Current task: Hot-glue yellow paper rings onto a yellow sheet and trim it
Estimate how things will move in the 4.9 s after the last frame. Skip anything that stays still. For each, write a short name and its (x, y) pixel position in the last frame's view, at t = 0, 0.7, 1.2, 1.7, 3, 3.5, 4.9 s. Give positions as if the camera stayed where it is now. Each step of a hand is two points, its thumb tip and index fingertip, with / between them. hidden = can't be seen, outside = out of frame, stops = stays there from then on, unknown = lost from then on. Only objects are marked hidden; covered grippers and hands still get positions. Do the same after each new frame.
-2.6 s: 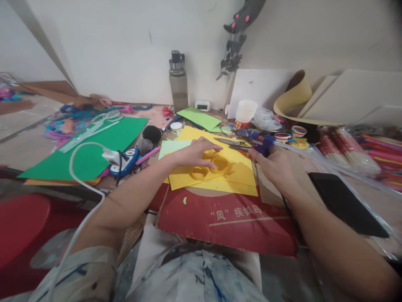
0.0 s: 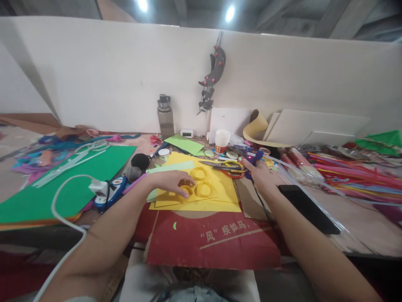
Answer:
blue hot glue gun: (253, 159) (283, 185) (268, 186) hidden (271, 192) stops
yellow sheet with paper rings: (192, 185) (192, 185) (192, 185) (192, 185) hidden (183, 170) (199, 178)
yellow and black scissors: (225, 166) (225, 166) (225, 166) (225, 166) (232, 193) hidden (238, 202)
left hand: (188, 198)/(194, 187) (189, 197)/(195, 187) (190, 187)/(194, 181) (181, 165)/(180, 164) unknown
right hand: (242, 157)/(244, 164) (273, 189)/(278, 192) (267, 187)/(276, 193) (241, 167)/(236, 165) (234, 188)/(233, 184) (214, 170)/(215, 166) (212, 163)/(209, 163)

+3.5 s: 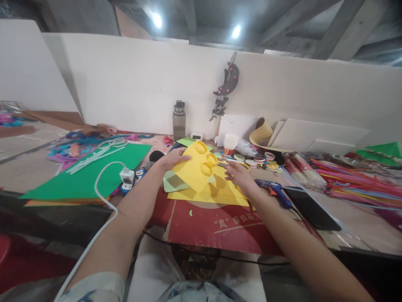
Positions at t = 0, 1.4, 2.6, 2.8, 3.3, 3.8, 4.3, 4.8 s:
yellow sheet with paper rings: (197, 165) (212, 172) (211, 158) (206, 146) (196, 142) (186, 137) (189, 137) (197, 139)
red and yellow handled scissors: (234, 164) (234, 164) (234, 164) (234, 164) (224, 160) (224, 164) (225, 171) (221, 173)
left hand: (193, 159)/(194, 154) (182, 142)/(201, 152) (185, 143)/(200, 147) (178, 137)/(196, 139) (170, 138)/(186, 138) (159, 139)/(174, 135) (161, 139)/(175, 136) (168, 138)/(181, 137)
right hand: (225, 167)/(225, 164) (225, 160)/(221, 160) (246, 156)/(241, 157) (245, 164)/(241, 162) (234, 168)/(231, 159) unknown

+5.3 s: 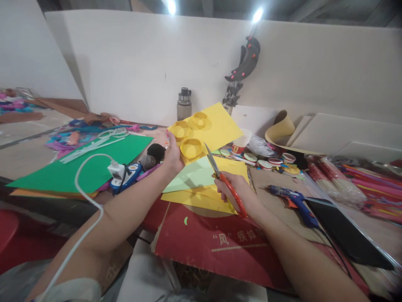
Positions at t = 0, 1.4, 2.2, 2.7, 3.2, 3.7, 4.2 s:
yellow sheet with paper rings: (204, 133) (210, 133) (216, 137) (214, 142) (217, 147) stops
left hand: (170, 131)/(188, 131) (189, 130)/(195, 129) (190, 131)/(199, 133) (189, 134)/(195, 134) (193, 138)/(197, 137) (196, 141)/(198, 139) (197, 144)/(198, 141)
right hand: (214, 182)/(217, 188) (215, 179)/(214, 179) (219, 176)/(220, 185) unknown

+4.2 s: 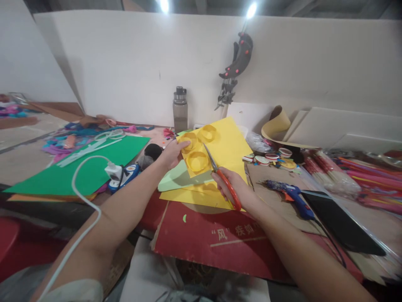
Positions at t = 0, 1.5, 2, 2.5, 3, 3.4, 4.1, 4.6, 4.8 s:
left hand: (193, 143)/(194, 140) (183, 129)/(187, 135) (187, 134)/(188, 135) (188, 137)/(188, 138) stops
right hand: (210, 175)/(217, 182) (209, 175)/(218, 183) (210, 173)/(218, 181) (211, 175)/(220, 183) (211, 173)/(221, 184) (212, 173)/(223, 185) (210, 176)/(221, 183) (212, 181)/(224, 184) (213, 180)/(224, 187)

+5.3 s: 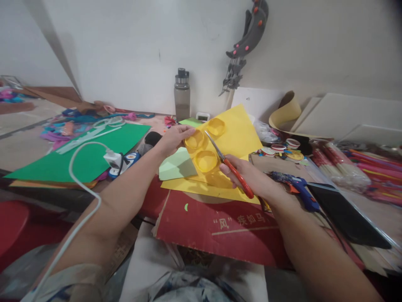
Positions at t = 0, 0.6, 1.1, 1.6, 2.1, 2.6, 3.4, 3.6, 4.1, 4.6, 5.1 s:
yellow sheet with paper rings: (223, 142) (224, 147) (222, 149) (222, 149) (215, 157) (201, 138) (207, 121) (214, 124) (213, 129) (216, 135) (216, 139)
red and yellow handled scissors: (226, 163) (225, 164) (224, 165) (223, 164) (223, 165) (234, 157) (227, 160) stops
left hand: (199, 130)/(197, 134) (201, 133)/(199, 138) (202, 134)/(198, 139) (200, 135)/(197, 139) (200, 138)/(201, 143) (182, 121)/(186, 122) (192, 121)/(191, 121) (199, 127)/(194, 128) (201, 131)/(197, 127) (206, 136)/(202, 131) (206, 141)/(202, 134)
right hand: (216, 166)/(223, 171) (211, 162)/(224, 173) (213, 166)/(221, 173) (212, 159)/(223, 172) (213, 158)/(221, 172) (226, 150)/(225, 158) (216, 159)/(223, 167) (216, 157)/(224, 165) (215, 157)/(225, 166) (215, 157)/(224, 164) (218, 155)/(223, 166)

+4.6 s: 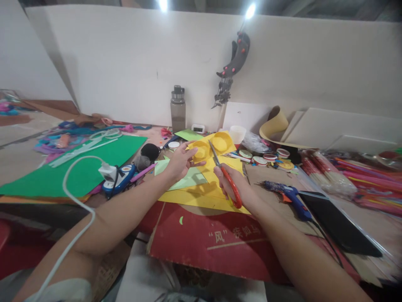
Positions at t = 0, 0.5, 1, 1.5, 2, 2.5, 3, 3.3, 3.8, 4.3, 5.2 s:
yellow sheet with paper rings: (210, 147) (210, 151) (202, 159) (194, 146) (189, 144) (194, 143) (198, 153) (200, 156) (201, 155) (194, 147) (197, 150)
red and yellow handled scissors: (222, 170) (222, 171) (225, 177) (231, 164) (231, 165) (224, 169) (228, 167) (232, 165) (223, 169) (222, 168) (218, 173)
left hand: (201, 149)/(197, 143) (201, 153)/(197, 146) (202, 155)/(200, 151) (196, 146)/(193, 142) (189, 136)/(188, 139) (199, 144)/(194, 139) (204, 156)/(200, 149) (205, 157)/(200, 152) (207, 156)/(203, 151) (204, 152)/(198, 145) (197, 139)/(196, 144)
right hand: (210, 168)/(219, 176) (213, 167)/(217, 177) (212, 167)/(215, 180) (217, 166)/(221, 158) (218, 165)/(219, 159) (212, 167)/(214, 169) (216, 165)/(216, 162) (218, 164)/(218, 160) (212, 169)/(212, 163) (212, 169)/(212, 161) (208, 174)/(210, 173)

